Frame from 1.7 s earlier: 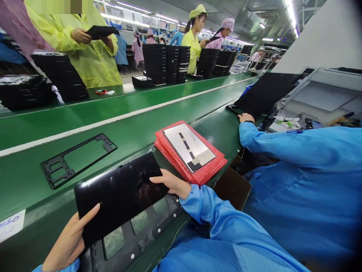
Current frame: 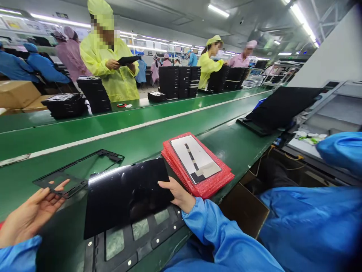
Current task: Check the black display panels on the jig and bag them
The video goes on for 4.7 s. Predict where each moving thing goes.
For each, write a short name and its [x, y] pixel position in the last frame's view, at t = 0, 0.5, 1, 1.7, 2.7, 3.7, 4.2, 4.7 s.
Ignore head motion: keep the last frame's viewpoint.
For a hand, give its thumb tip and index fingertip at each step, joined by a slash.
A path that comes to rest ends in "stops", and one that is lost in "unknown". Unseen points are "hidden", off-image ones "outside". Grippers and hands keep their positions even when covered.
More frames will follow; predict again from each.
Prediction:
black display panel: [128, 195] [145, 162] [152, 156] [91, 242] [106, 238] [110, 227] [117, 222] [115, 230]
black plastic frame: hidden [84, 206] [112, 227] hidden hidden hidden hidden hidden
right hand: [159, 184]/[153, 178] [178, 172]/[177, 164] [176, 180]/[185, 163] [162, 201]/[161, 186] [159, 208]/[164, 186] [158, 207]/[156, 193] [160, 218]/[157, 191] [129, 208]/[129, 200]

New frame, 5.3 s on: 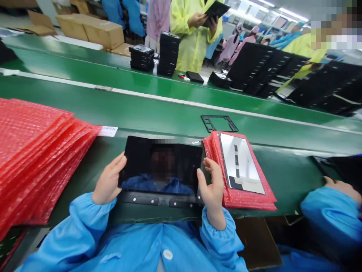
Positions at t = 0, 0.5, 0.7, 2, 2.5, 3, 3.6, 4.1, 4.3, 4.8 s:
black display panel: [162, 166] [159, 164] [158, 165] hidden [76, 106] stops
black display panel: [240, 162] [240, 162] [240, 162] [241, 161] [227, 168] [173, 151] [176, 157] [172, 163] [172, 163] [181, 158]
black plastic frame: [219, 123] [219, 123] [219, 123] [219, 123] [219, 123] [219, 123] [219, 123] [186, 116] [183, 117] [170, 118]
left hand: [129, 157]/[131, 147] [128, 156]/[130, 147] [133, 160]/[138, 153] unknown
right hand: [200, 171]/[205, 159] [192, 188]/[186, 183] [198, 181]/[189, 174] [253, 174]/[262, 178] [269, 181]/[267, 171] [207, 165]/[185, 181] [202, 167]/[202, 156] [202, 170]/[200, 161] [203, 169]/[201, 161] [205, 168]/[205, 161]

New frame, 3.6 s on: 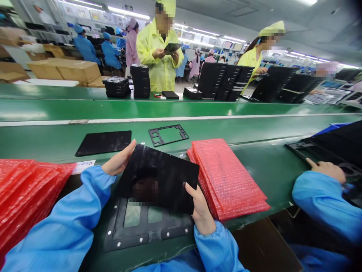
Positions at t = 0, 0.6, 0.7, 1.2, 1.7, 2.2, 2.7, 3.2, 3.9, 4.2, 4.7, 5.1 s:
black display panel: [159, 179] [157, 186] [157, 186] [164, 179] [177, 165] [174, 167] [149, 203] stops
black plastic frame: [169, 134] [164, 134] [160, 136] [143, 142] [138, 196] [149, 205] hidden hidden hidden hidden hidden hidden
left hand: [139, 143]/[148, 156] [159, 137]/[148, 131] [152, 136]/[144, 130] [121, 144]/[126, 140] [103, 195]/[107, 181] [120, 201]/[122, 189] [119, 197]/[123, 181] [122, 205]/[125, 193] [124, 208]/[123, 195] [123, 206]/[123, 195] [127, 212]/[125, 193] [131, 223]/[125, 193]
right hand: [186, 183]/[186, 171] [187, 186]/[185, 177] [188, 186]/[187, 175] [190, 184]/[190, 175] [197, 184]/[193, 178] [195, 180]/[192, 177] [176, 196]/[180, 182] [175, 201]/[183, 181] [176, 200]/[183, 185] [177, 200]/[186, 185] [174, 214]/[177, 187] [172, 214]/[174, 185]

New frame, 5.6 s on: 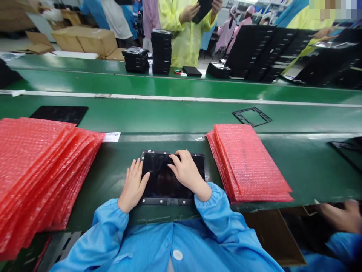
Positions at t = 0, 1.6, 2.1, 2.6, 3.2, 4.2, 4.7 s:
black display panel: [171, 176] hidden [160, 114] [158, 118] [140, 119] stops
red bubble wrap bag: [249, 159] [249, 159] [249, 159] [249, 159] [239, 157] [119, 147] [65, 160]
black display panel: hidden hidden hidden hidden hidden [190, 156] [205, 146]
right hand: [170, 165]/[170, 156] [200, 174]/[198, 163] [222, 191]/[216, 179] [267, 172]/[258, 168] [237, 166]/[248, 153] [208, 169]/[207, 153] [214, 161]/[216, 152]

